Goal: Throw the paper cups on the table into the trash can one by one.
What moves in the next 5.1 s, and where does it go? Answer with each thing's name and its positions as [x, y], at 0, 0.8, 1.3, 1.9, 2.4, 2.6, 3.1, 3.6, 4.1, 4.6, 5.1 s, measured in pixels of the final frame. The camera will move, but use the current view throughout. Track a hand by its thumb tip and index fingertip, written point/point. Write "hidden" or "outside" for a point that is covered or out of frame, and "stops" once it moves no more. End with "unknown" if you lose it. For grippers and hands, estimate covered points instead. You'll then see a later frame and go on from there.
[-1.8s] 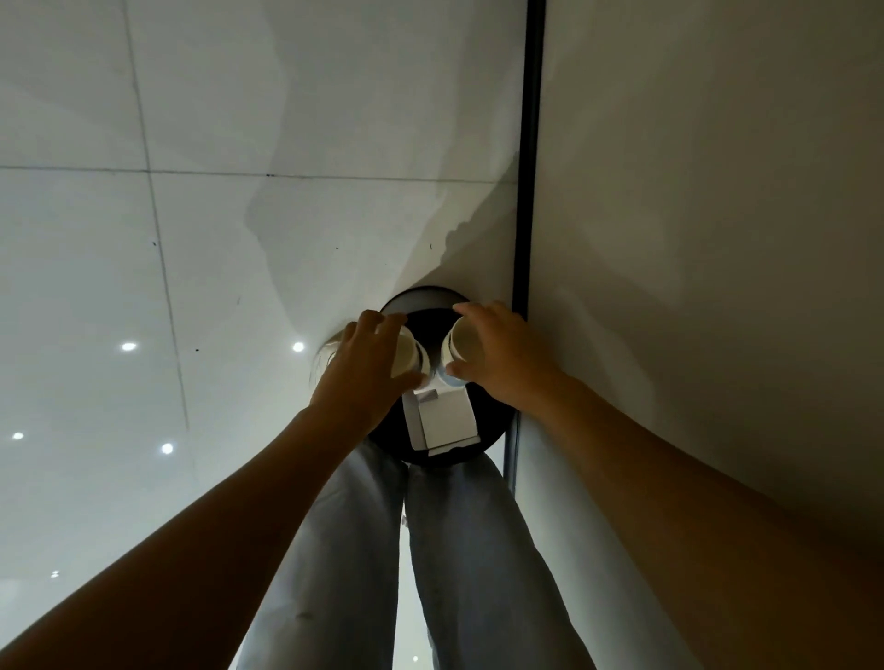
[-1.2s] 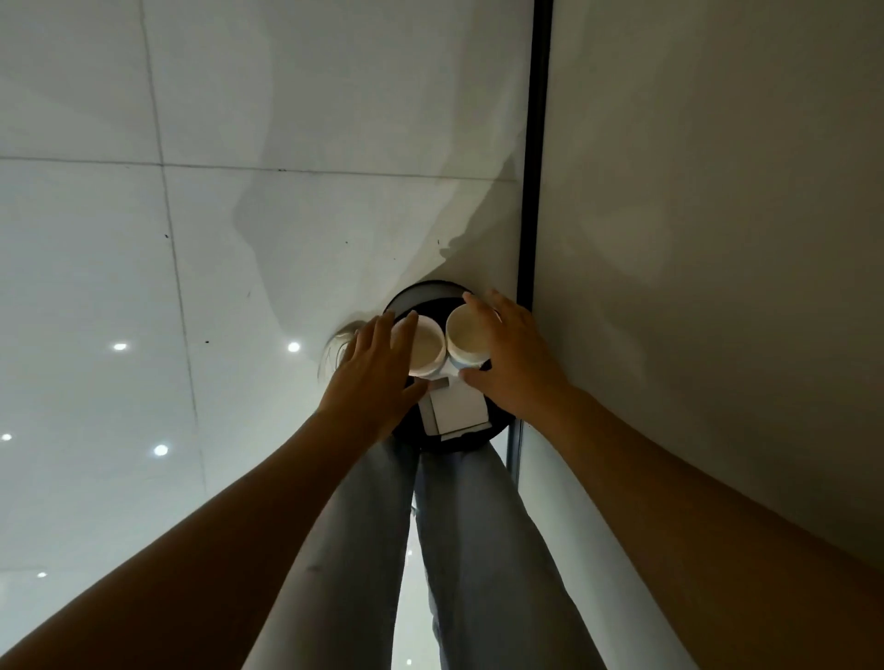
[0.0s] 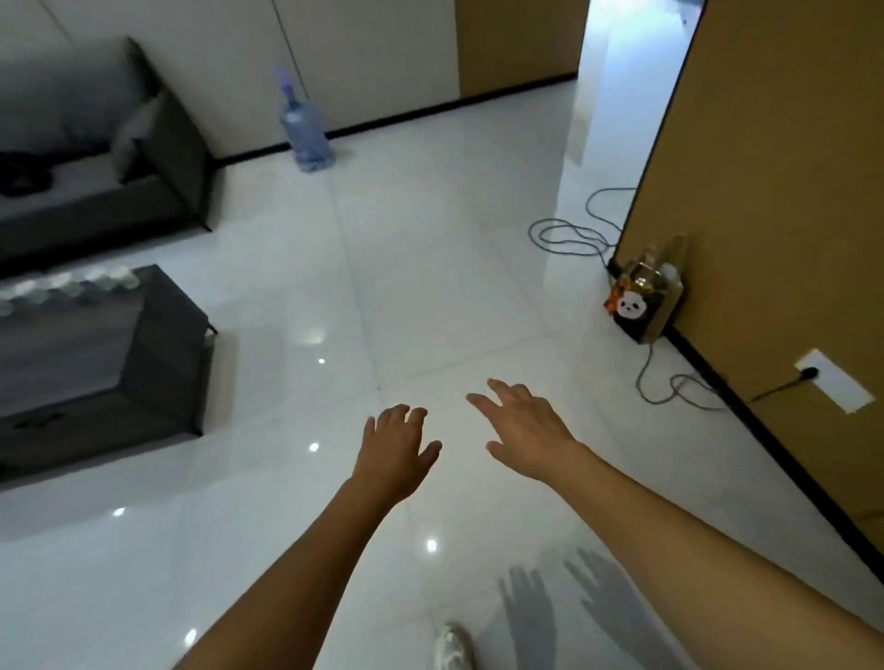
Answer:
white paper cup: [127, 279] [127, 279] [127, 279] [127, 279] [127, 279] [127, 279] [127, 279] [127, 279] [126, 276] [92, 276] [114, 281]
white paper cup: [104, 282] [104, 282] [104, 282] [104, 282] [104, 282] [104, 282] [104, 282] [104, 282] [104, 277] [48, 276] [58, 296]
left hand: [438, 438]/[422, 406] [198, 256]/[180, 256] [113, 221]/[98, 225] [68, 193]/[62, 202] [28, 215]/[23, 227] [21, 223]/[16, 236] [57, 239]/[58, 253] [107, 257]/[92, 274] [127, 267]/[108, 276] [85, 265]/[71, 278] [98, 265]/[93, 280]
right hand: [488, 436]/[470, 385] [235, 241]/[214, 216] [134, 206]/[114, 189] [92, 179]/[77, 170] [48, 202]/[34, 203] [37, 212]/[23, 216] [54, 236]/[42, 243] [94, 265]/[71, 279] [105, 268]/[88, 281] [47, 264]/[23, 280] [61, 276]/[43, 296]

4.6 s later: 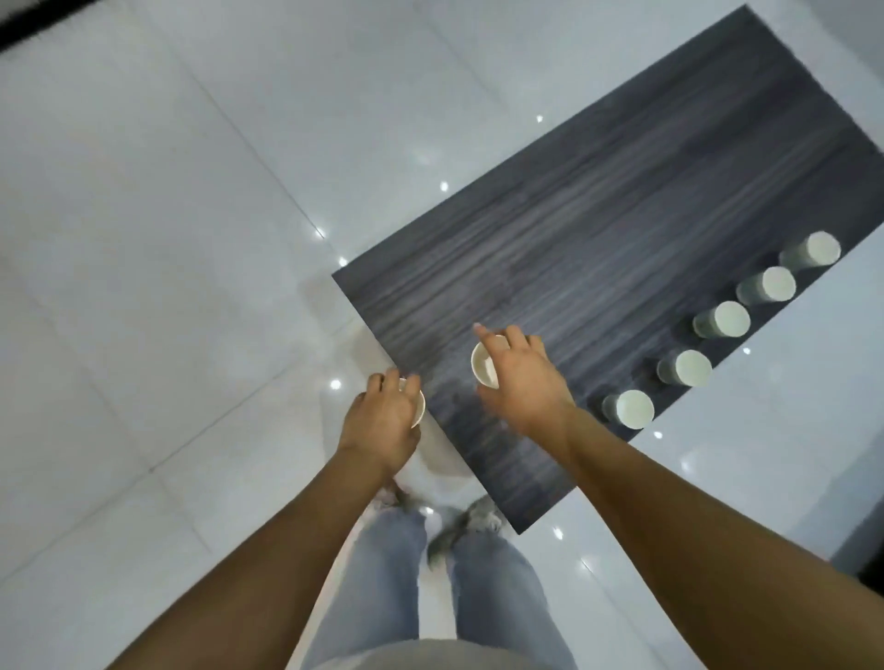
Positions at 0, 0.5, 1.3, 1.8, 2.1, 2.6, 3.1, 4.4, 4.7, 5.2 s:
white paper cup: [409, 405] outside outside outside outside outside outside outside outside hidden
white paper cup: [489, 363] [11, 229] outside outside outside outside outside outside outside outside
left hand: [415, 418]/[415, 373] outside outside outside outside outside outside outside outside outside
right hand: [478, 379]/[480, 318] outside outside outside outside outside outside outside outside outside

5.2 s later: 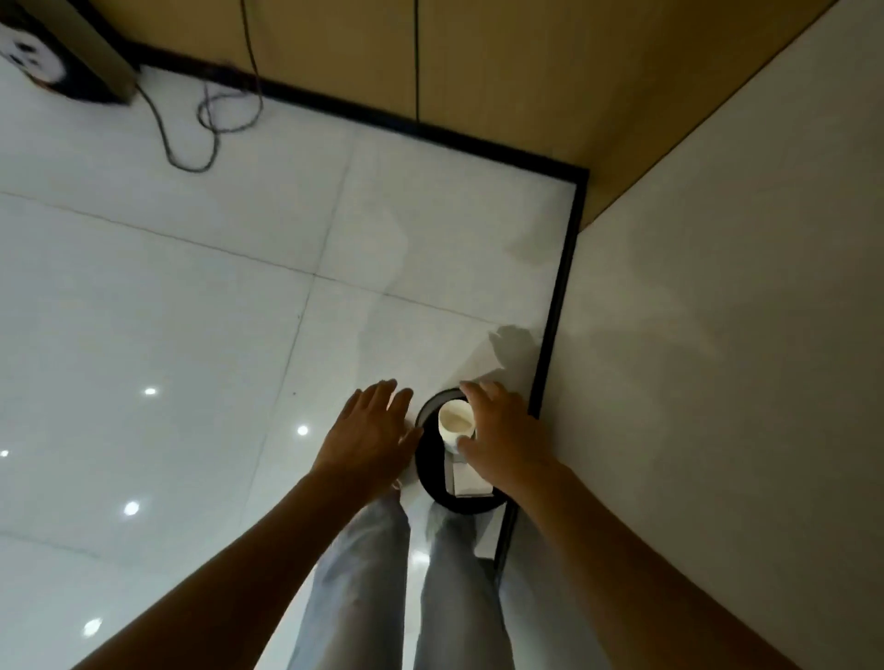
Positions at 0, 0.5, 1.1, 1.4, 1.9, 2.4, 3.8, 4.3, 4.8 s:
left hand: [424, 417]/[410, 374] outside unknown
right hand: [454, 429]/[459, 374] outside unknown

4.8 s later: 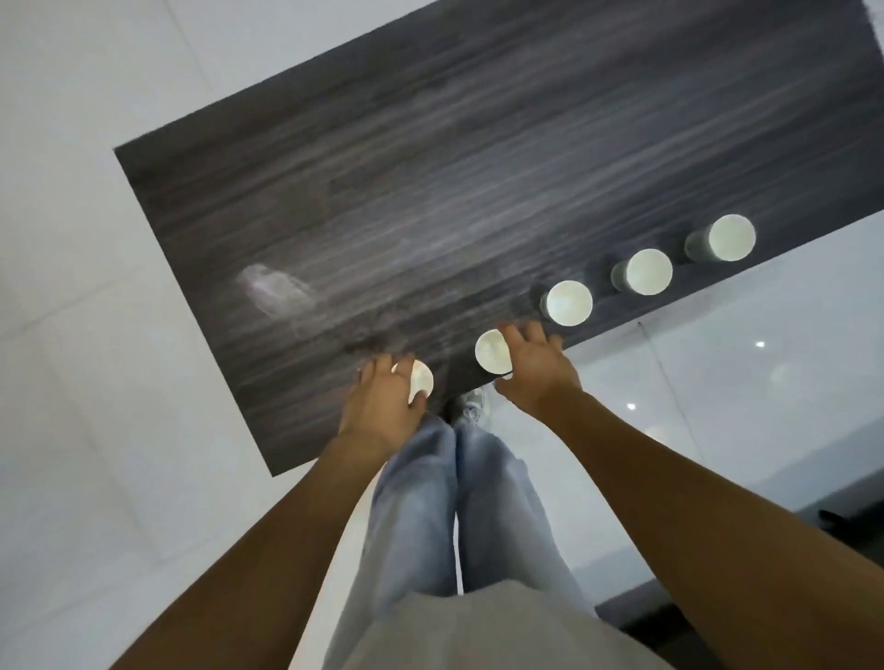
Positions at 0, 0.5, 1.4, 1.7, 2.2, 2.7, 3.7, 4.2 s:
white paper cup: [416, 380] [420, 381] outside outside outside outside outside outside
white paper cup: [496, 351] [491, 362] outside outside outside outside outside outside
left hand: [421, 389]/[409, 350] [418, 399]/[430, 356] outside outside outside outside outside outside
right hand: [499, 381]/[502, 326] [482, 380]/[478, 339] outside outside outside outside outside outside

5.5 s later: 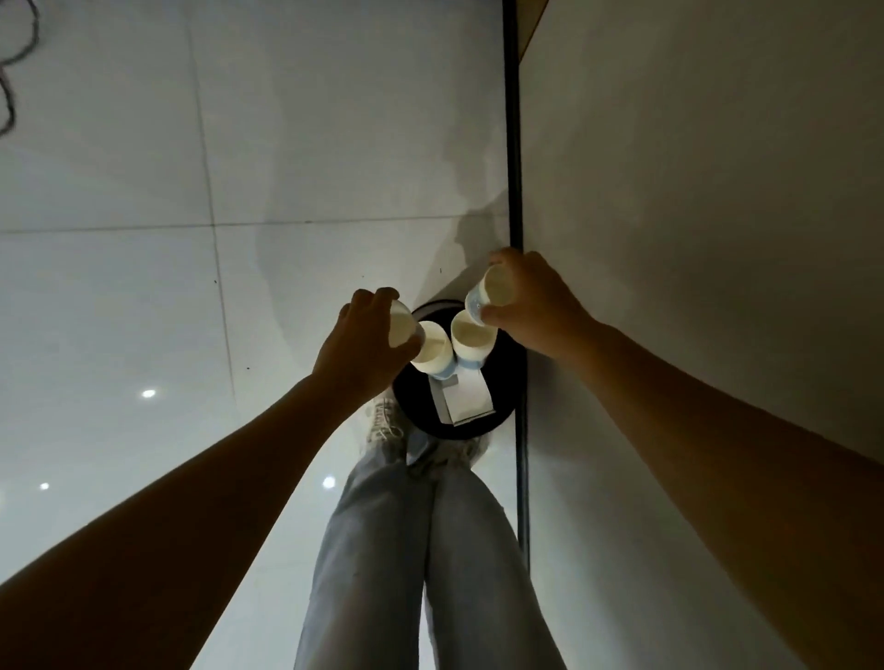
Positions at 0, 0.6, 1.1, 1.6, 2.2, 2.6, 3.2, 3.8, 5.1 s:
white paper cup: [401, 325] [427, 344] [428, 352] [428, 352] hidden hidden hidden hidden hidden
white paper cup: [489, 293] [469, 335] [470, 341] [470, 341] hidden hidden hidden hidden hidden
left hand: [424, 333]/[396, 289] [443, 354]/[421, 315] [428, 359]/[404, 313] [108, 462]/[47, 364] unknown
right hand: [479, 307]/[488, 255] [460, 346]/[454, 301] [453, 359]/[443, 296] [171, 417]/[73, 274] unknown

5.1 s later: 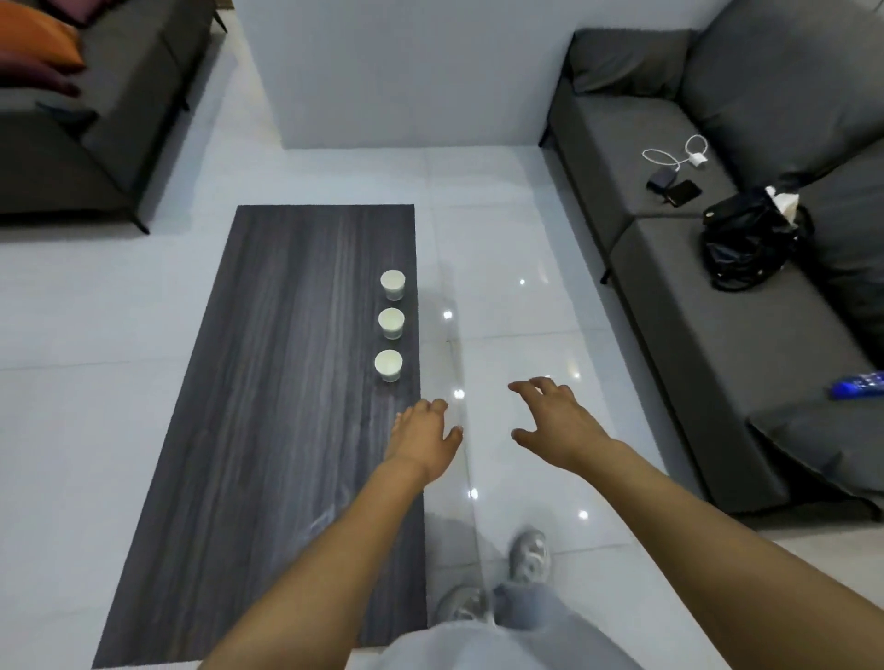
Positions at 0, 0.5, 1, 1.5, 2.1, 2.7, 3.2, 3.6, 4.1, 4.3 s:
white paper cup: [388, 366] [388, 366] [388, 366] [388, 366] [391, 364] [411, 451] outside outside hidden hidden
white paper cup: [391, 323] [391, 323] [391, 323] [391, 323] [391, 323] [362, 388] outside outside hidden hidden
left hand: [457, 425]/[442, 405] [425, 339]/[404, 339] [385, 317]/[368, 323] [395, 339]/[372, 341] [398, 363]/[380, 356] [415, 431]/[385, 458] outside outside unknown
right hand: [516, 426]/[512, 380] [486, 307]/[472, 280] [412, 286]/[398, 269] [394, 318]/[370, 307] [398, 330]/[375, 326] [377, 388]/[339, 404] outside outside unknown

